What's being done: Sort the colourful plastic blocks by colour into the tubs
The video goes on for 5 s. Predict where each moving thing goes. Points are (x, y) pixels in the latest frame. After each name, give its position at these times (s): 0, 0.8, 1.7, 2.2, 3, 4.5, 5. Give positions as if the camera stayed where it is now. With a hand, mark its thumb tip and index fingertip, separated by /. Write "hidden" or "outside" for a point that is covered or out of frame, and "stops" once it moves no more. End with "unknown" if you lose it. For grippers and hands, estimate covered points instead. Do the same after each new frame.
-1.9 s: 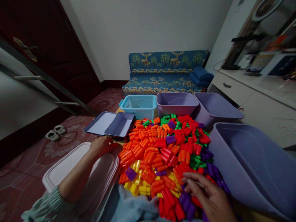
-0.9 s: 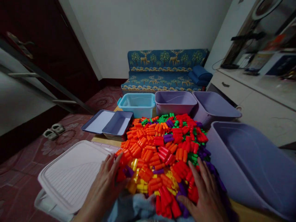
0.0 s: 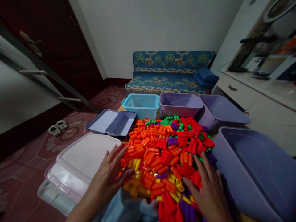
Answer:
white ribbed lid: (89, 155) (87, 159) (96, 151) stops
left hand: (129, 168)/(127, 147) (101, 163)/(101, 150) (150, 164)/(155, 139) (176, 161)/(171, 132) (157, 124)/(160, 113) (143, 149)/(151, 131) (141, 167)/(151, 140)
right hand: (188, 174)/(195, 156) (188, 174)/(194, 157) (182, 161)/(189, 144) (181, 146)/(179, 138) (188, 120)/(195, 114) (189, 149)/(193, 136) (182, 156)/(187, 146)

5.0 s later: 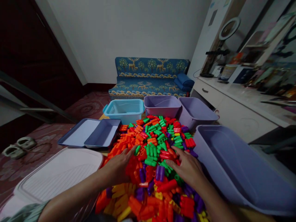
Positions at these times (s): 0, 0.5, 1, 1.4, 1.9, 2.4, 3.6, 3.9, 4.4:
pile of colourful plastic blocks: (153, 163) (152, 160) (152, 162) (151, 160) (152, 160) (149, 154) (151, 153) (151, 156) (151, 157)
left hand: (127, 178)/(136, 147) (147, 170)/(144, 139) (159, 129)/(155, 104) (147, 145)/(146, 122) (153, 139)/(158, 126) (146, 114)/(146, 104) (142, 117)/(140, 116) (139, 116)/(140, 116) (143, 117)/(142, 113)
right hand: (167, 159)/(172, 147) (155, 151)/(160, 136) unknown

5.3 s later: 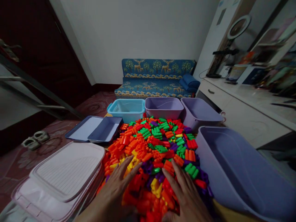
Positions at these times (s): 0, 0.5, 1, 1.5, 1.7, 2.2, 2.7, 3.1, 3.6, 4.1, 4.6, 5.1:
pile of colourful plastic blocks: (155, 162) (155, 157) (151, 160) (143, 155) (142, 159) (146, 167) (149, 167) (148, 170) (150, 165) (150, 164) (151, 161) (149, 162)
left hand: (133, 206)/(140, 165) (143, 196)/(139, 162) (144, 176)/(141, 151) (143, 173)/(140, 152) (144, 173)/(141, 153) (143, 173)/(142, 155) (141, 173)/(141, 158) (145, 160)/(143, 140) (128, 219)/(137, 196) (132, 219)/(142, 187) (134, 209)/(142, 182) (142, 178)/(145, 160)
right hand: (165, 209)/(164, 169) (160, 199)/(162, 169) (162, 191)/(162, 165) (158, 186)/(161, 164) (159, 186)/(161, 164) (160, 181)/(161, 165) (159, 171)/(156, 158) (153, 159)/(158, 140) outside/(139, 204) outside/(141, 197) outside/(137, 203) (149, 184)/(140, 181)

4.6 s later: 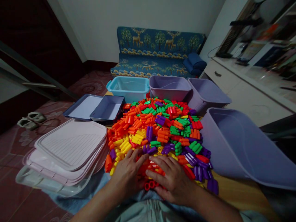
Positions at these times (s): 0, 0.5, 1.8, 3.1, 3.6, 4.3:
left hand: (143, 177)/(149, 156) (151, 152)/(154, 138) (144, 182)/(145, 185) (114, 172)/(129, 164) (128, 167)/(135, 164) (129, 166)/(138, 162)
right hand: (157, 187)/(146, 172) (159, 157)/(151, 155) (163, 178)/(154, 170) (144, 171)/(140, 168) (140, 169)/(140, 166) (141, 165)/(141, 162)

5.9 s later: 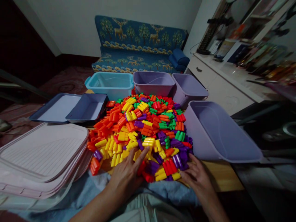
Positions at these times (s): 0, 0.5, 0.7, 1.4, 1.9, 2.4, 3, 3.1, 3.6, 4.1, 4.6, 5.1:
left hand: (138, 173)/(147, 148) (146, 173)/(148, 148) (146, 173)/(148, 146) (134, 132)/(134, 116) (143, 187)/(133, 171) (139, 191)/(142, 156) (140, 178)/(146, 154) (141, 169)/(146, 146) (139, 124)/(141, 109) (130, 166)/(133, 152) (136, 169)/(142, 150) (140, 167)/(147, 149)
right hand: (180, 169)/(188, 155) (163, 169)/(168, 149) (155, 170)/(160, 147) (162, 128)/(163, 116) (169, 181)/(167, 166) (151, 186)/(156, 154) (146, 176)/(151, 144) (146, 170)/(151, 138) (164, 126)/(166, 109) (181, 172)/(183, 159) (158, 174)/(155, 152) (147, 173)/(143, 151)

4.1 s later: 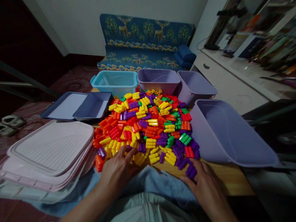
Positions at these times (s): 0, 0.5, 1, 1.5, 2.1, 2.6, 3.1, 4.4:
light blue cloth: (148, 181) (148, 181) (148, 181) (148, 181) (148, 181) (148, 181) (155, 183) (177, 177)
left hand: (135, 164)/(138, 151) (140, 168)/(146, 149) (145, 166)/(151, 148) (145, 122)/(147, 106) (141, 167)/(152, 146) (150, 133)/(153, 106) (155, 190)/(153, 165) (155, 160)/(164, 157)
right hand: (186, 172)/(188, 160) (162, 174)/(159, 151) (151, 172)/(147, 151) (167, 127)/(167, 110) (159, 167)/(156, 145) (161, 133)/(166, 108) (180, 159)/(181, 147) (218, 170)/(217, 169)

